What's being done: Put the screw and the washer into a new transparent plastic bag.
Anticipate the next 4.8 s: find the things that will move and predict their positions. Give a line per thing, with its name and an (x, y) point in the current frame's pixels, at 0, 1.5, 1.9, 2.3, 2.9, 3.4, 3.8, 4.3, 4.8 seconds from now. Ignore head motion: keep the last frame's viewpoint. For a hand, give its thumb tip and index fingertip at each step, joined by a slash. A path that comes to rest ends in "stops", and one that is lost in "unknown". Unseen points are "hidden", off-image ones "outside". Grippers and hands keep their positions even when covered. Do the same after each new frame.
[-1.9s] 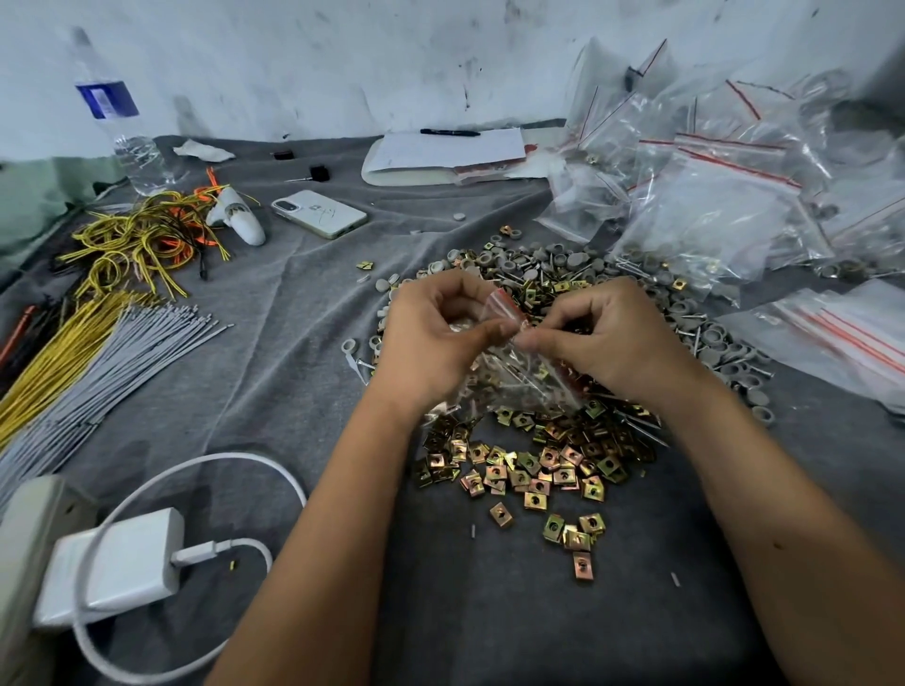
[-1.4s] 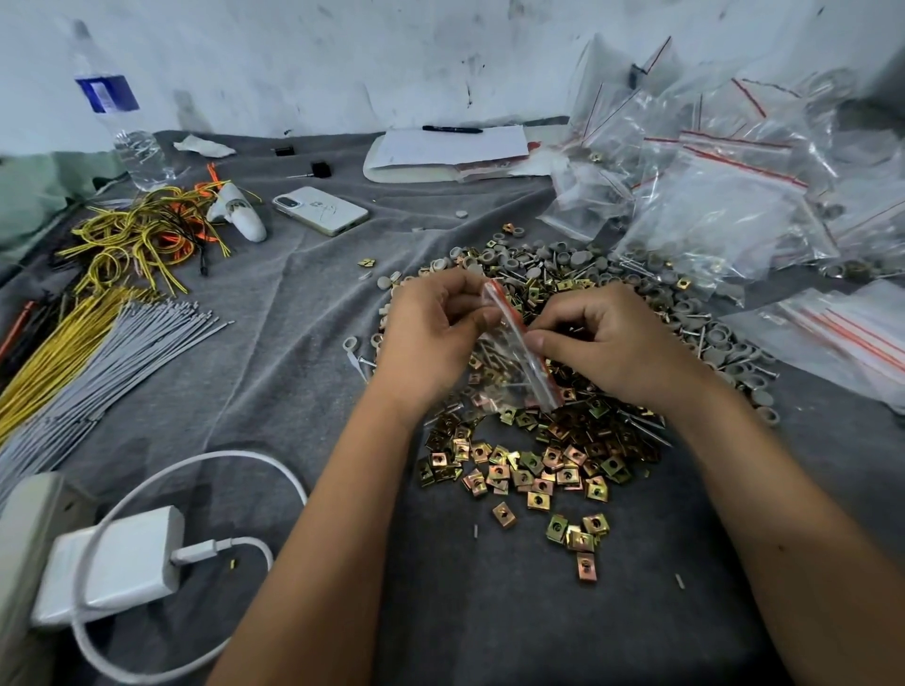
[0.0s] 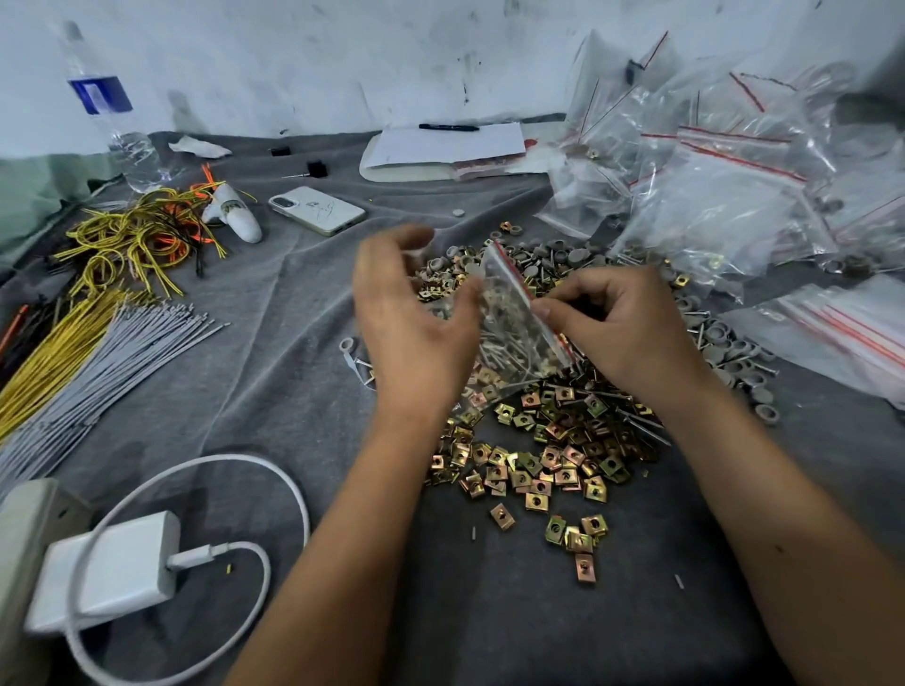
small clear zip bag: (512, 325) (455, 283) (447, 280) (428, 278) (440, 276) (496, 296) (498, 290) (509, 279) (522, 307)
left hand: (471, 276)/(439, 247) (501, 306)/(504, 313) (494, 315)/(467, 301) (471, 302)/(480, 301) (500, 309)/(486, 300) (488, 287)/(508, 293) (502, 294)/(511, 300) (532, 323)/(527, 321) (528, 352)/(507, 315)
right hand: (533, 305)/(535, 306) (517, 305)/(516, 296) (503, 317)/(501, 301) (499, 320)/(497, 304) (488, 338)/(492, 338) (515, 294)/(491, 320) (517, 303)/(512, 353) (529, 288)/(515, 321) (530, 288)/(536, 343)

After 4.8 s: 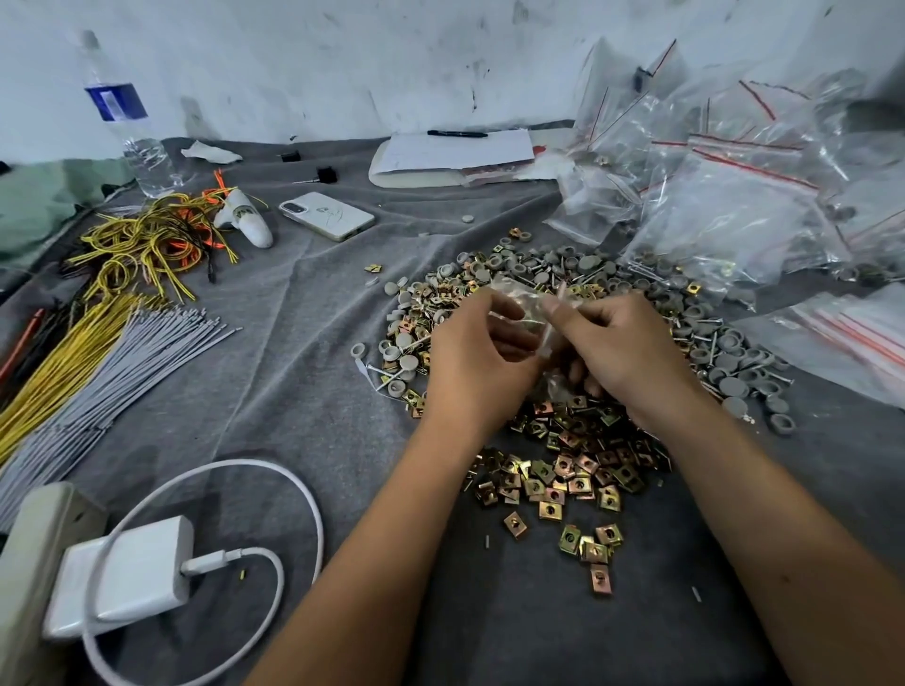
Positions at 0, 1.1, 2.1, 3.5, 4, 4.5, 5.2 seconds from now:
small clear zip bag: (534, 314) (536, 288) (516, 277) (514, 287) (510, 285) (502, 295) (484, 293)
left hand: (540, 359)/(519, 322) (530, 332)/(530, 329) (518, 309)/(520, 312) (522, 318)/(533, 302) (522, 327)/(538, 315) (531, 340)/(531, 324) (523, 340)/(525, 322)
right hand: (543, 295)/(548, 350) (561, 306)/(562, 318) (542, 306)/(529, 321) (542, 311)/(532, 334) (546, 311)/(534, 340) (542, 309)/(548, 345) (543, 323)/(528, 326)

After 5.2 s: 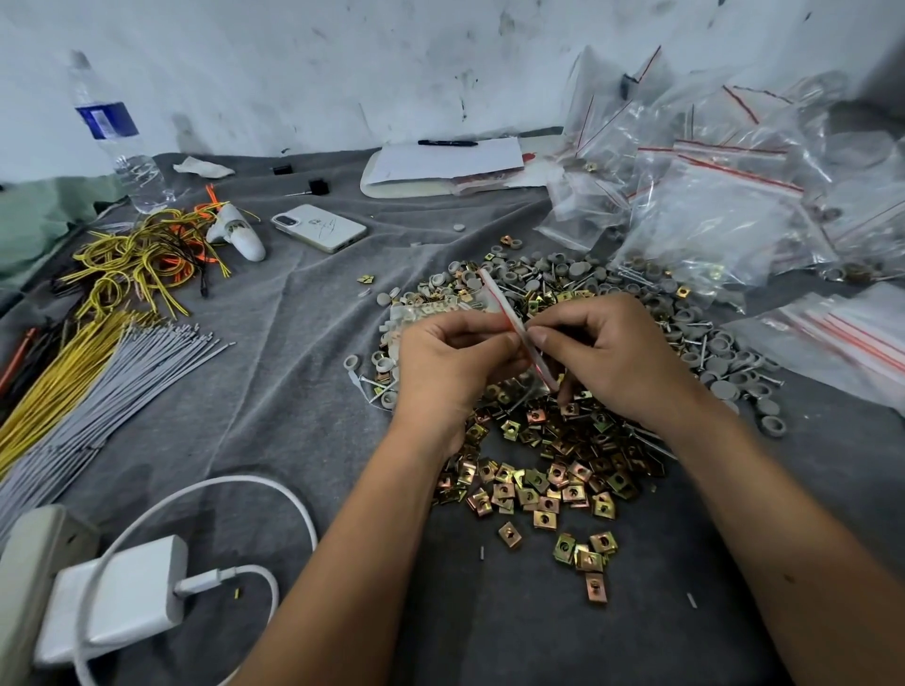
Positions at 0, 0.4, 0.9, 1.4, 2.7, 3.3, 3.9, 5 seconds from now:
small clear zip bag: (474, 303) (464, 302) (461, 299) (467, 303) (493, 253) (416, 288) (460, 300) (491, 324)
silver screw: hidden hidden hidden hidden hidden (558, 339) (511, 332) hidden
left hand: (514, 349)/(516, 331) (515, 348)/(515, 335) (522, 354)/(523, 341) (519, 319)/(522, 344) (439, 313)/(430, 309) (470, 331)/(466, 339) (496, 316)/(488, 317) (480, 315)/(477, 324)
right hand: (533, 331)/(519, 335) (525, 342)/(510, 354) (532, 340)/(531, 362) (527, 337)/(535, 367) (537, 323)/(552, 307) (547, 343)/(566, 339) (515, 336)/(530, 325) (560, 301)/(563, 307)

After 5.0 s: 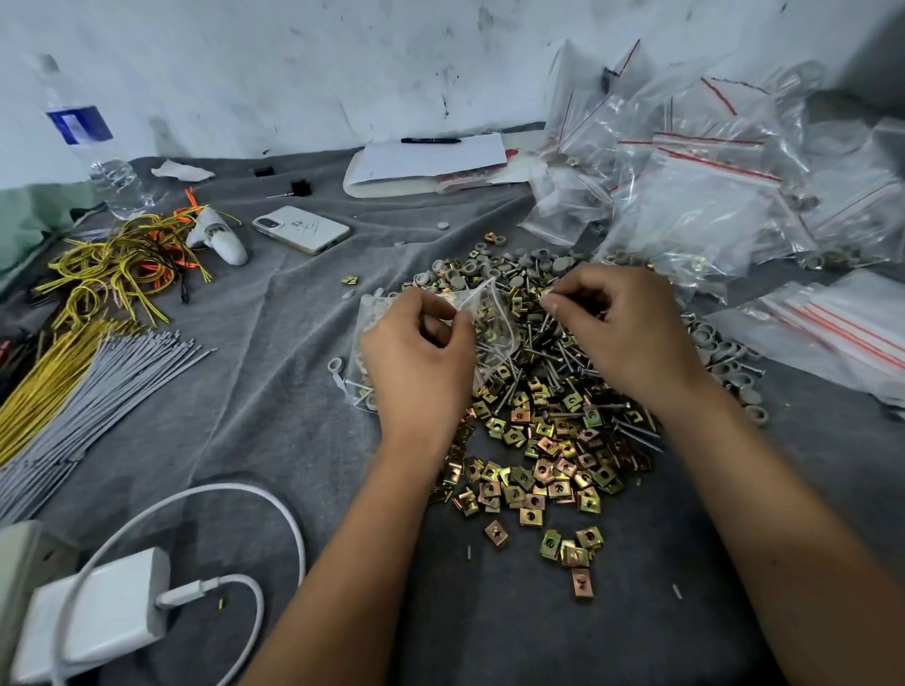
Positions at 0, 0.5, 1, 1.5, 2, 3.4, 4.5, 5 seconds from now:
small clear zip bag: (474, 322) (476, 314) (481, 320) (468, 305) (466, 310) (434, 299) (443, 308) (443, 307)
left hand: (462, 314)/(459, 323) (469, 313)/(466, 323) (464, 313)/(462, 323) (468, 313)/(465, 323) (441, 309)/(444, 316) (402, 293)/(408, 297) (422, 305)/(424, 316) (424, 304)/(428, 316)
right hand: (542, 297)/(545, 303) (511, 310)/(506, 306) (528, 302)/(531, 287) (500, 343)/(493, 323) (491, 385)/(512, 359) (500, 366)/(520, 360) (532, 321)/(527, 289) (519, 340)/(526, 325)

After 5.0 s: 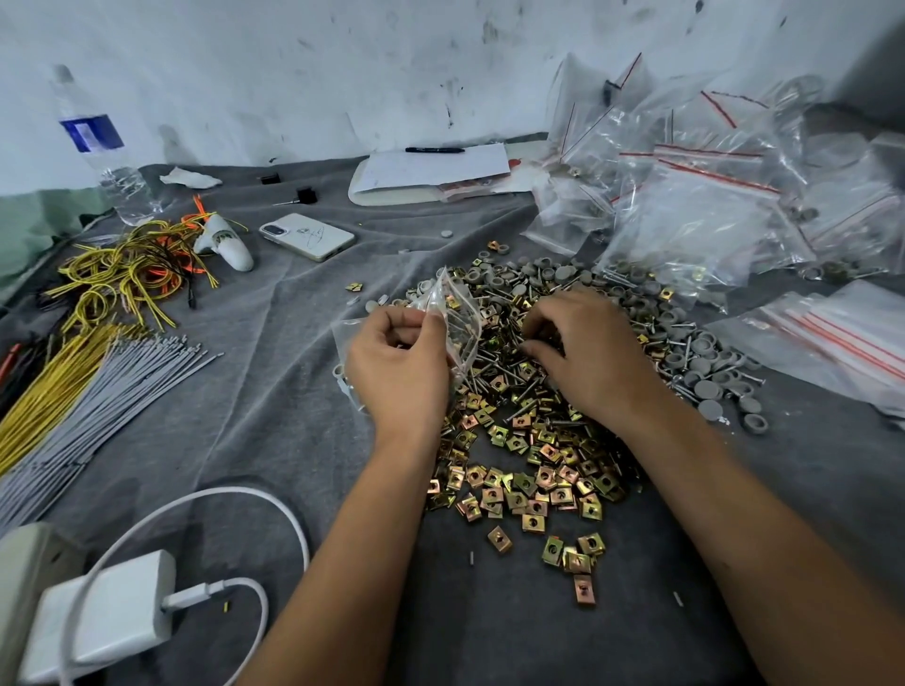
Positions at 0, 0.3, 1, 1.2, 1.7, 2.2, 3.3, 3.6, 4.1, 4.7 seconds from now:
small clear zip bag: (447, 314) (451, 313) (455, 315) (458, 319) (463, 320) stops
left hand: (428, 311)/(432, 323) (435, 313)/(437, 324) (443, 312)/(442, 324) (443, 314)/(442, 326) (450, 311)/(450, 326) (451, 310)/(451, 327) (448, 313)/(449, 326) (469, 318)/(468, 330) (465, 317)/(466, 328) (458, 317)/(460, 328)
right hand: (522, 347)/(529, 332) (537, 320)/(531, 309) (517, 379)/(522, 363) (521, 374)/(526, 367) (532, 325)/(529, 333) (515, 376)/(517, 360) (500, 370)/(507, 363) (520, 317)/(523, 309) (519, 327)/(520, 314) (519, 332)/(524, 330)

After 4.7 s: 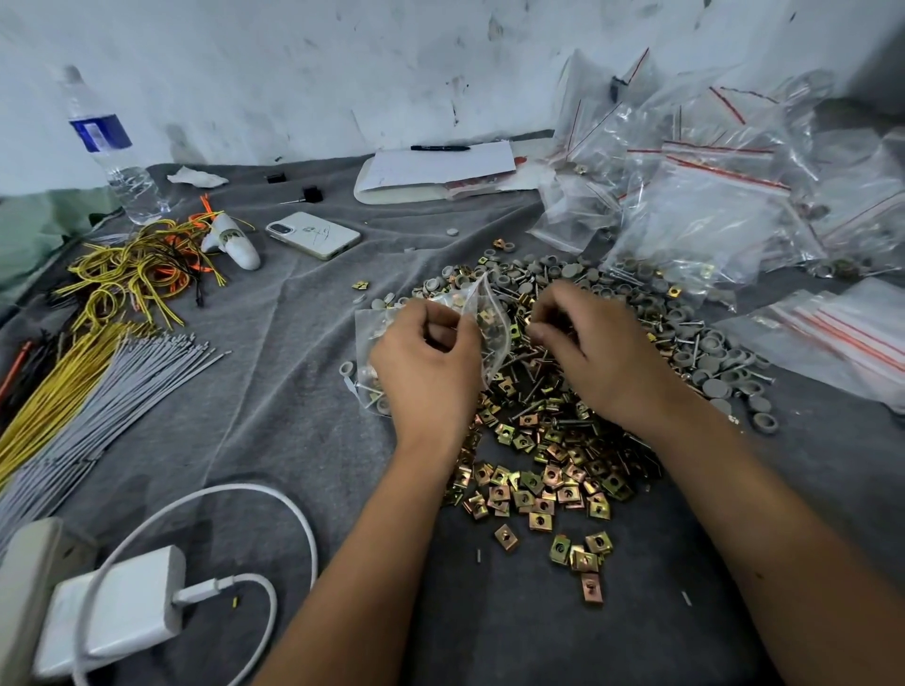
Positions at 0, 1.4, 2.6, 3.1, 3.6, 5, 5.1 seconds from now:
small clear zip bag: (474, 314) (464, 314) (455, 305) (482, 310) (477, 313) (469, 307) (470, 306)
right hand: (526, 330)/(531, 329) (518, 352)/(521, 331) (499, 339)/(503, 321) (576, 289)/(576, 276) (599, 322)/(596, 305) (510, 333)/(513, 316) (510, 331)/(513, 317)

